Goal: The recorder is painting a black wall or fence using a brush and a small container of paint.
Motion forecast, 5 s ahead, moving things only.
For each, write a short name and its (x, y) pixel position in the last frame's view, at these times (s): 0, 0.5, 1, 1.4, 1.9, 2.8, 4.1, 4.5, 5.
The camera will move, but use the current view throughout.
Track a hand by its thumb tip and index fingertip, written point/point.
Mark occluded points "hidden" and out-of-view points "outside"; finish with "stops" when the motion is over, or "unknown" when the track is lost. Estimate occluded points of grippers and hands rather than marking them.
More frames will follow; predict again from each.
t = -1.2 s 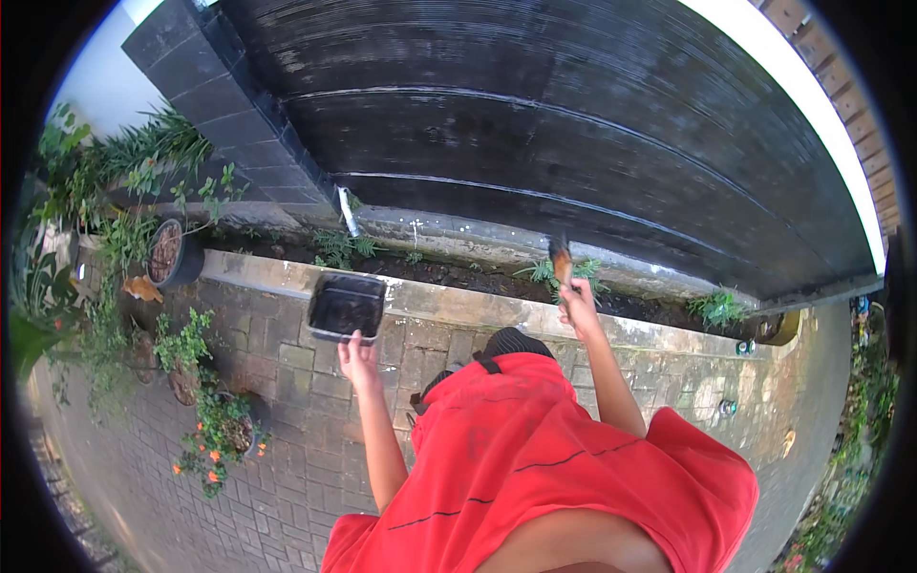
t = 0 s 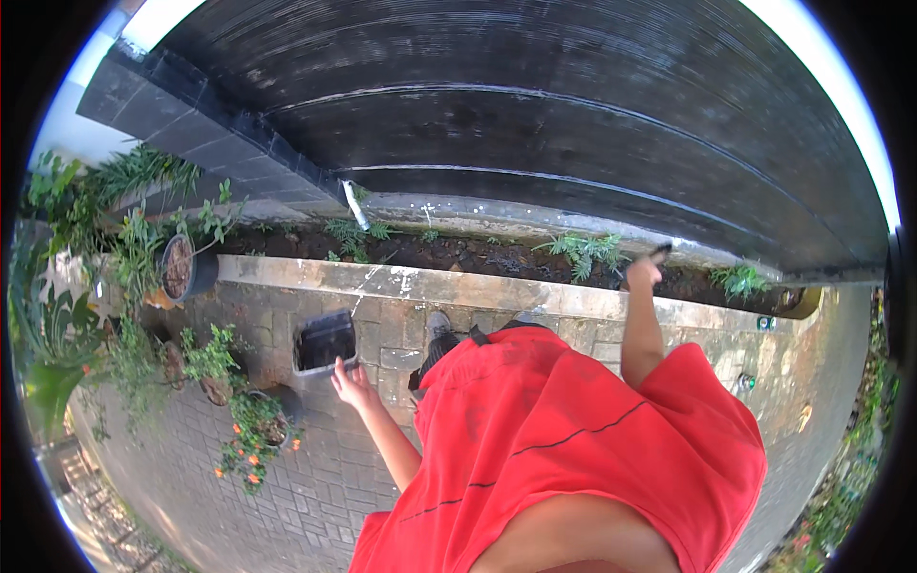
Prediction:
black square plastic paint container: (325, 342) (411, 223) (453, 231) (505, 232) (542, 254) (643, 320) (754, 372) (768, 383) (772, 393)
wooden-handled paintbrush: (656, 256) (620, 348) (571, 437) (611, 338) (607, 346) (622, 453) (704, 487) (717, 482) (761, 464)
left hand: (344, 353)/(339, 358) (406, 250)/(400, 246) (431, 263)/(435, 251) (477, 267)/(482, 252) (518, 288)/(518, 274) (615, 323)/(620, 314) (744, 370)/(746, 364) (760, 383)/(759, 380) (768, 396)/(765, 390)
right hand: (642, 272)/(650, 271) (606, 379)/(592, 388) (577, 422)/(565, 426) (600, 353)/(590, 360) (606, 367)/(599, 372) (607, 457)/(592, 454) (697, 485)/(692, 487) (712, 484)/(706, 486) (755, 467)/(748, 470)

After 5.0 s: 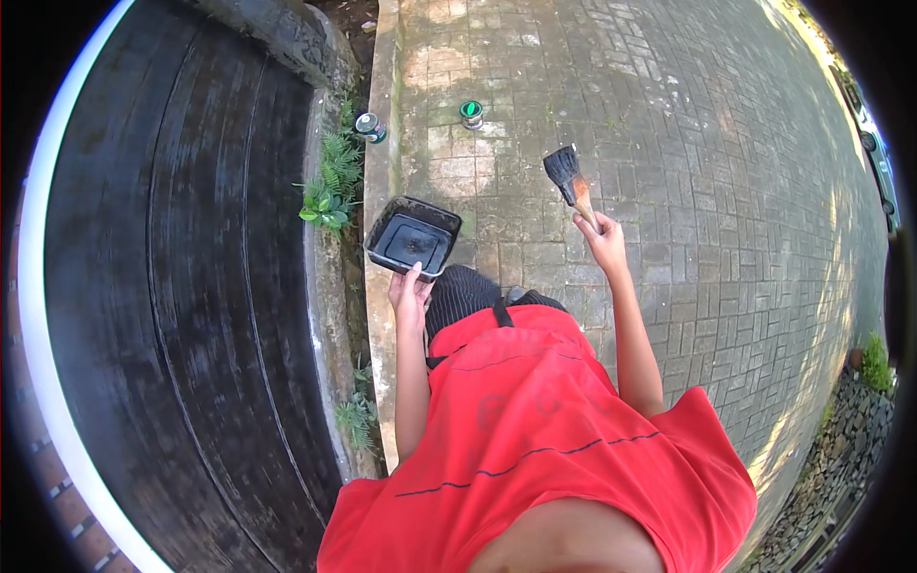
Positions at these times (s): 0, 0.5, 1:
black square plastic paint container: (413, 238) (405, 160) (408, 138)
wooden-handled paintbrush: (573, 186) (565, 149) (501, 73)
left hand: (415, 268)/(411, 263) (413, 190)/(405, 183) (420, 160)/(413, 161)
right hand: (577, 219)/(584, 230) (572, 175)/(577, 186) (519, 85)/(532, 94)

